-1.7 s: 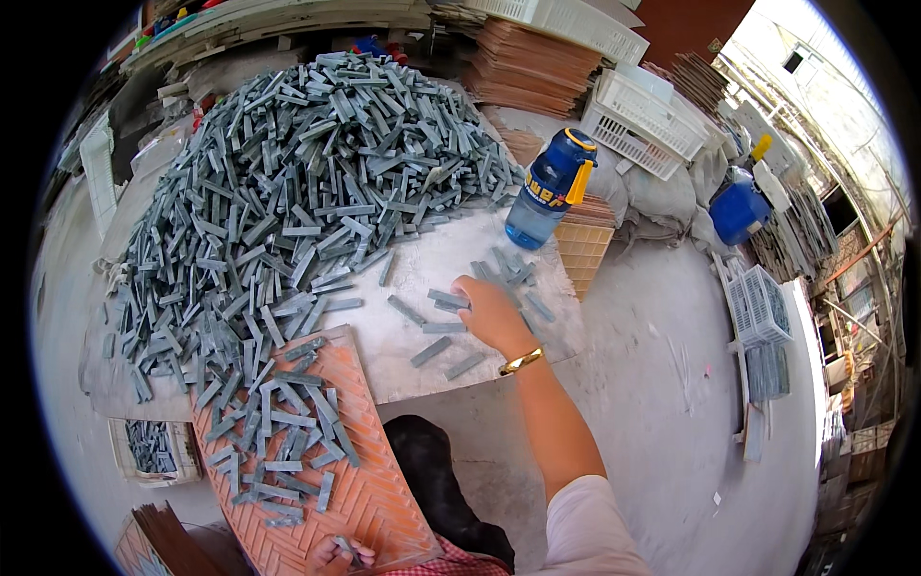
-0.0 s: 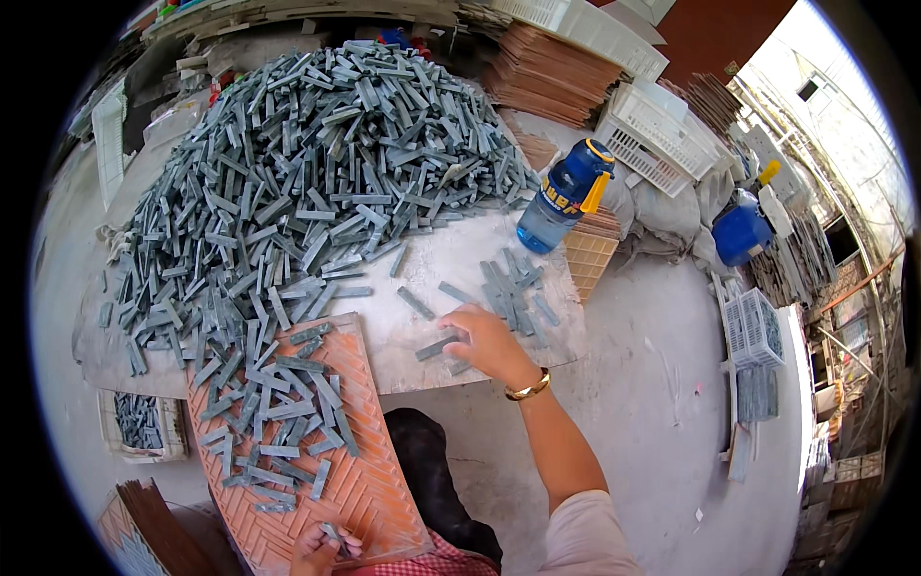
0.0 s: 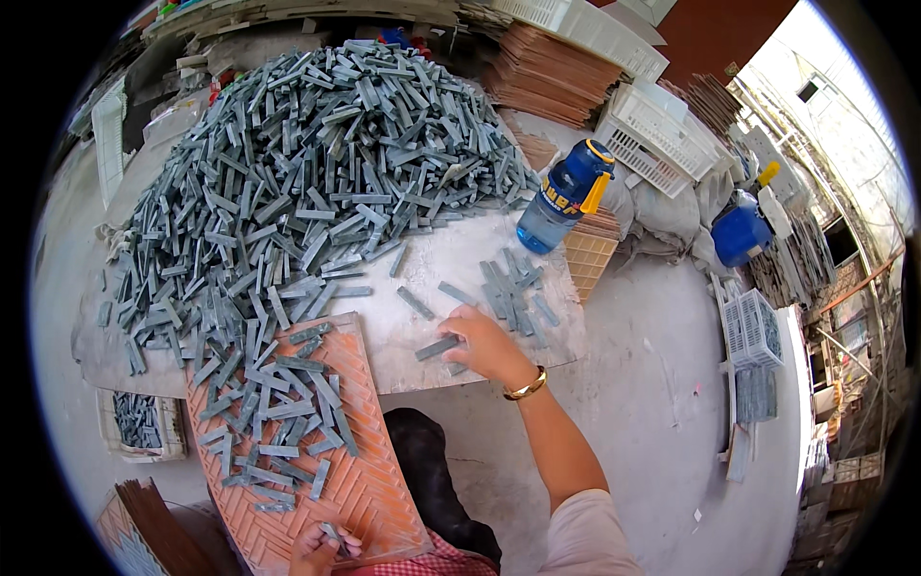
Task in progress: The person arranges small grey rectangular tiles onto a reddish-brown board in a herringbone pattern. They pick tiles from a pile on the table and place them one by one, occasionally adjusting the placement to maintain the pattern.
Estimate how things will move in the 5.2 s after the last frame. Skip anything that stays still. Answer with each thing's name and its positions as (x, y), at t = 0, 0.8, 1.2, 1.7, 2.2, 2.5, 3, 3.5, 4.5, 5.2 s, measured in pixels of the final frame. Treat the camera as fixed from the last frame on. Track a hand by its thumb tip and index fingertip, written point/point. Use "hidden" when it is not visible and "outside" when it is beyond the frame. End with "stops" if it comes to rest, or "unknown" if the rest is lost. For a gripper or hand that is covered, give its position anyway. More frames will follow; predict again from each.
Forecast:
grey rectangular tile: hidden hidden hidden hidden hidden (484, 321) (348, 384) hidden hidden hidden
right hand: (448, 350)/(445, 333) (465, 309)/(469, 292) (471, 294)/(455, 301) (517, 311)/(515, 296) (485, 331)/(486, 323) (493, 330)/(492, 317) (425, 370)/(417, 340) (500, 327)/(498, 319) (476, 321)/(476, 315) (544, 317)/(548, 308)

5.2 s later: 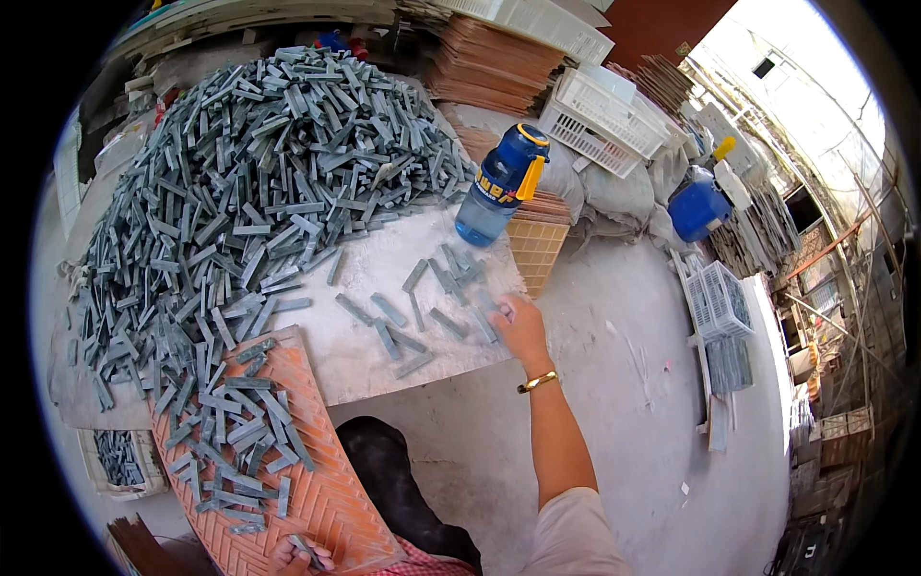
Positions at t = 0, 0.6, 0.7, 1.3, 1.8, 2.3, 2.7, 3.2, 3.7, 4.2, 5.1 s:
small bunch of grey tiles: (305, 552) (305, 552) (306, 551) (304, 551) (305, 550) (304, 552) (306, 552) (306, 554) (304, 554) (280, 558) (281, 553)
grey rectangular tile: hidden hidden hidden hidden hidden hidden hidden (448, 292) (347, 357) hidden hidden
left hand: (307, 546)/(313, 544) (306, 545)/(312, 543) (306, 545)/(312, 543) (306, 546)/(311, 542) (307, 546)/(311, 544) (309, 547)/(314, 543) (310, 547)/(314, 545) (307, 547)/(312, 546) (306, 551)/(313, 546) (325, 570)/(300, 542) (286, 540)/(300, 535)
right hand: (497, 311)/(501, 301) (506, 313)/(504, 308) (505, 318)/(511, 307) (493, 325)/(483, 331) (456, 303)/(464, 298) (471, 273)/(485, 271) (472, 275)/(477, 274) (458, 297)/(467, 279) (361, 367)/(362, 365) (442, 340)/(452, 322) (455, 341)/(450, 324)

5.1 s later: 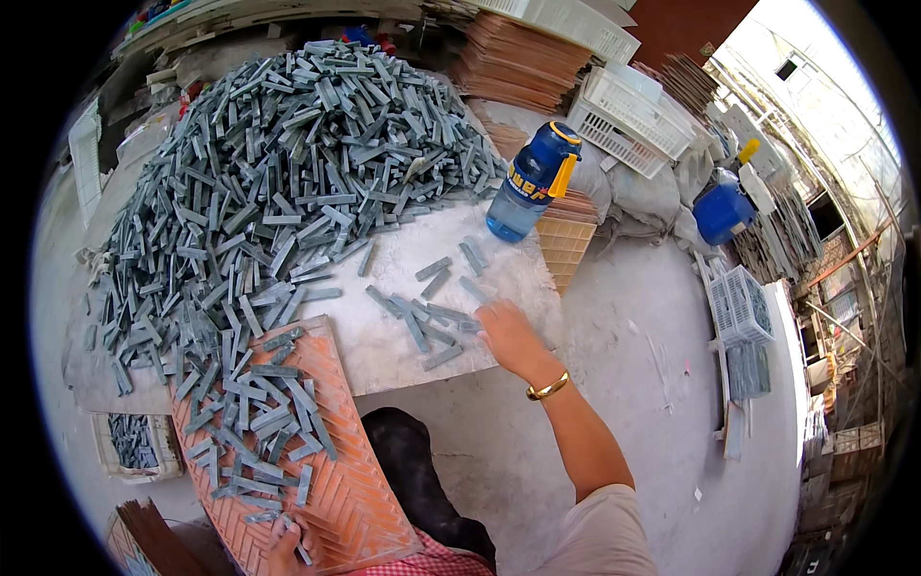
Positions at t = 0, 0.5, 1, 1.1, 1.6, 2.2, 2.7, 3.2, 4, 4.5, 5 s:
small bunch of grey tiles: (296, 540) (299, 541) (298, 539) (297, 539) (305, 538) (329, 527) (324, 523) (325, 537) (293, 535) (290, 534) (302, 541)
handful of grey tiles: (432, 325) (432, 325) (429, 323) (422, 318) (411, 288) (441, 276) (70, 414) hidden hidden hidden hidden
bunch of several grey tiles: hidden hidden hidden hidden hidden hidden hidden hidden (438, 275) (433, 270) (436, 302)
left hand: (302, 527)/(317, 523) (305, 527)/(315, 525) (293, 523)/(299, 521) (292, 523)/(300, 522) (301, 520)/(308, 520) (324, 508)/(336, 512) (318, 504)/(329, 512) (323, 517)/(336, 522) (315, 541)/(314, 522) (313, 537)/(309, 522) (306, 526)/(310, 524)
right hand: (482, 335)/(479, 318) (455, 323)/(460, 305) (441, 344)/(448, 323) (427, 342)/(444, 321) (409, 306)/(427, 282) (422, 302)/(442, 276) (53, 377)/(72, 336) (431, 249)/(431, 247) (476, 267)/(490, 259) (441, 274)/(443, 252) (439, 324)/(454, 303)

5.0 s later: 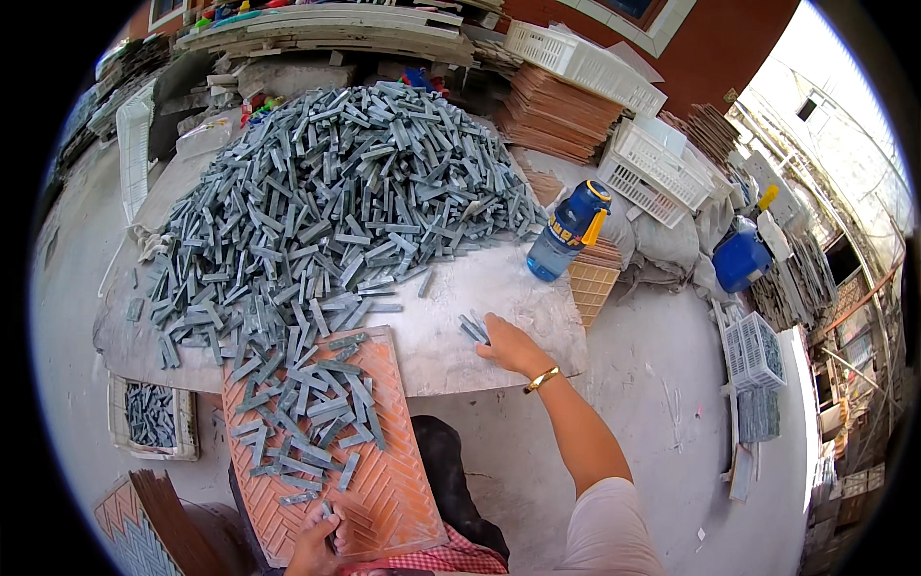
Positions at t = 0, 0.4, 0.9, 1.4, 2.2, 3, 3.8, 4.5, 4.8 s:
small bunch of grey tiles: (330, 527) (337, 491) (327, 527) (329, 527) (252, 528) hidden hidden hidden hidden
grey rectangular tile: hidden hidden hidden hidden hidden (264, 540) (271, 535) (406, 501) (405, 497)
bunch of several grey tiles: (473, 328) (366, 475) (348, 514) (351, 506) (61, 367) hidden hidden hidden hidden
left hand: (337, 513)/(340, 512) (352, 493)/(349, 473) (315, 512)/(334, 499) (316, 520)/(331, 502) (204, 515)/(235, 485) (211, 517)/(245, 482) (244, 530)/(253, 497) (287, 527)/(282, 517) (305, 505)/(296, 488)
right hand: (476, 347)/(490, 330) (365, 487)/(360, 454) (352, 523)/(341, 516) (341, 517)/(331, 514) (104, 434)/(105, 400) (225, 486)/(223, 464) (287, 538)/(281, 532) (419, 500)/(413, 488) (417, 510)/(412, 491)

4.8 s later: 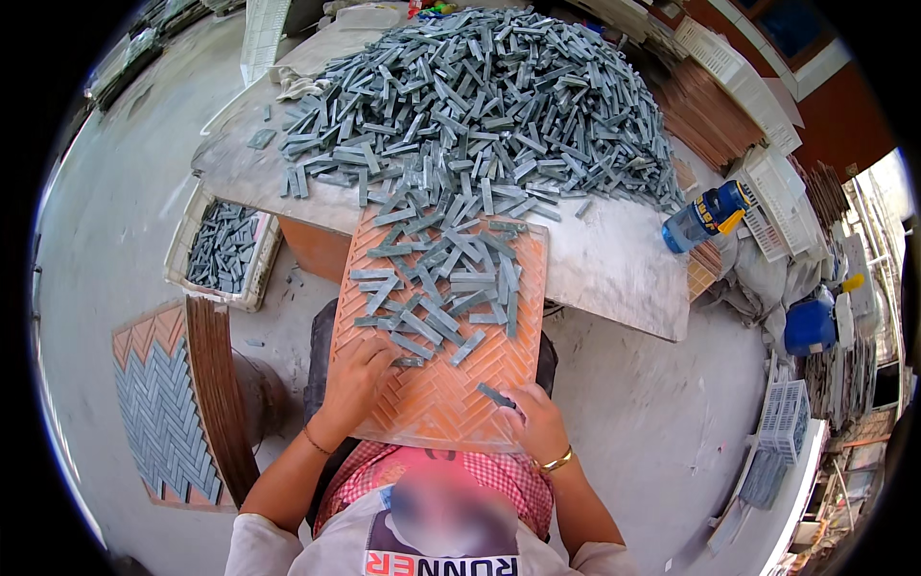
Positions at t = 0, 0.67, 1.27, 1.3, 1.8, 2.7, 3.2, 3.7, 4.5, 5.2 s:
grey tile with white specks: (404, 361) (349, 416) (380, 405) (379, 404) (366, 402) (411, 391) (421, 382) stops
grey rectangular tile: (497, 396) (466, 422) (448, 408) (449, 408) (455, 402) (448, 394) stops
grey rectangular tile: (468, 347) (468, 347) (468, 347) (468, 347) (468, 347) (468, 347) (468, 347) (467, 353) (475, 392) (484, 392)
left hand: (392, 375)/(394, 354) (340, 426)/(338, 411) (379, 417)/(374, 403) (376, 417)/(371, 402) (362, 417)/(357, 399) (406, 408)/(400, 396) (419, 404)/(411, 390) (379, 403)/(377, 391) (391, 402)/(389, 392) (362, 397)/(362, 392)
right hand: (502, 413)/(506, 393) (478, 434)/(478, 419) (461, 425)/(465, 409) (462, 424)/(465, 409) (468, 416)/(471, 399) (472, 403)/(477, 388) (457, 407)/(459, 390) (482, 358)/(478, 339) (486, 405)/(488, 389) (502, 391)/(497, 377)

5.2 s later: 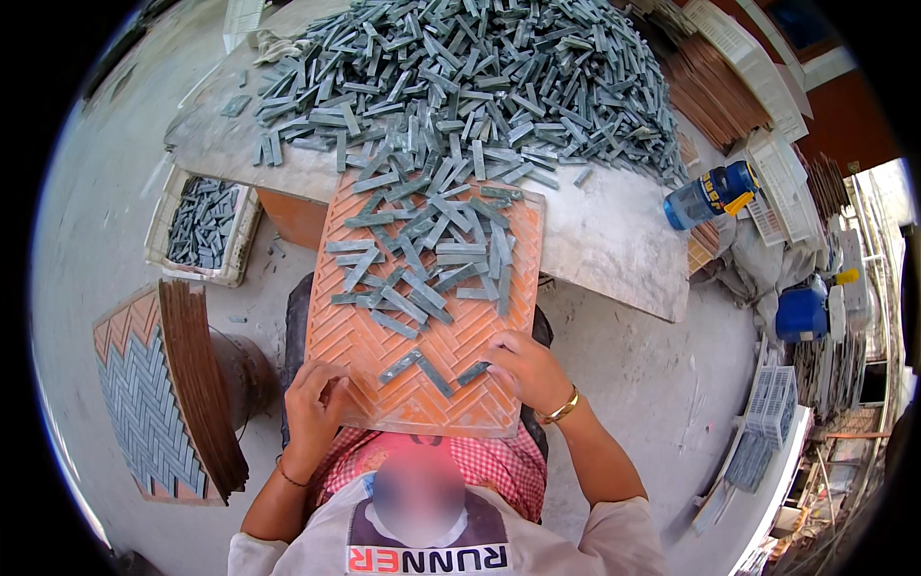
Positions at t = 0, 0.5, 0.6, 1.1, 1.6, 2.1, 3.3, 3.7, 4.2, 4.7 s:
grey rectangular tile: (504, 292) (504, 292) (504, 292) (506, 292) (503, 387) stops
grey rectangular tile: (473, 294) (473, 294) (473, 294) (473, 294) (473, 294) (473, 294) (473, 294) (475, 294) (513, 348) (503, 361)
grey rectangular tile: (394, 325) (394, 325) (394, 325) (394, 325) (394, 325) (394, 325) (394, 325) (397, 327) (401, 330) (369, 320)
left hand: (344, 380)/(343, 374) (346, 381)/(345, 378) (350, 381)/(349, 378) (356, 386)/(356, 382) (353, 383)/(353, 379) (343, 385)/(344, 381) (368, 379)/(369, 374) (406, 322)/(422, 293) (395, 320)/(406, 295) (357, 333)/(361, 315)
right hand: (493, 371)/(488, 356) (478, 380)/(477, 363) (476, 381)/(478, 364) (495, 317)/(515, 297) (502, 409)/(513, 392) (507, 397)/(513, 385) (501, 380)/(514, 368) (491, 308)/(500, 288) (523, 365)/(519, 358) (511, 379)/(513, 365)

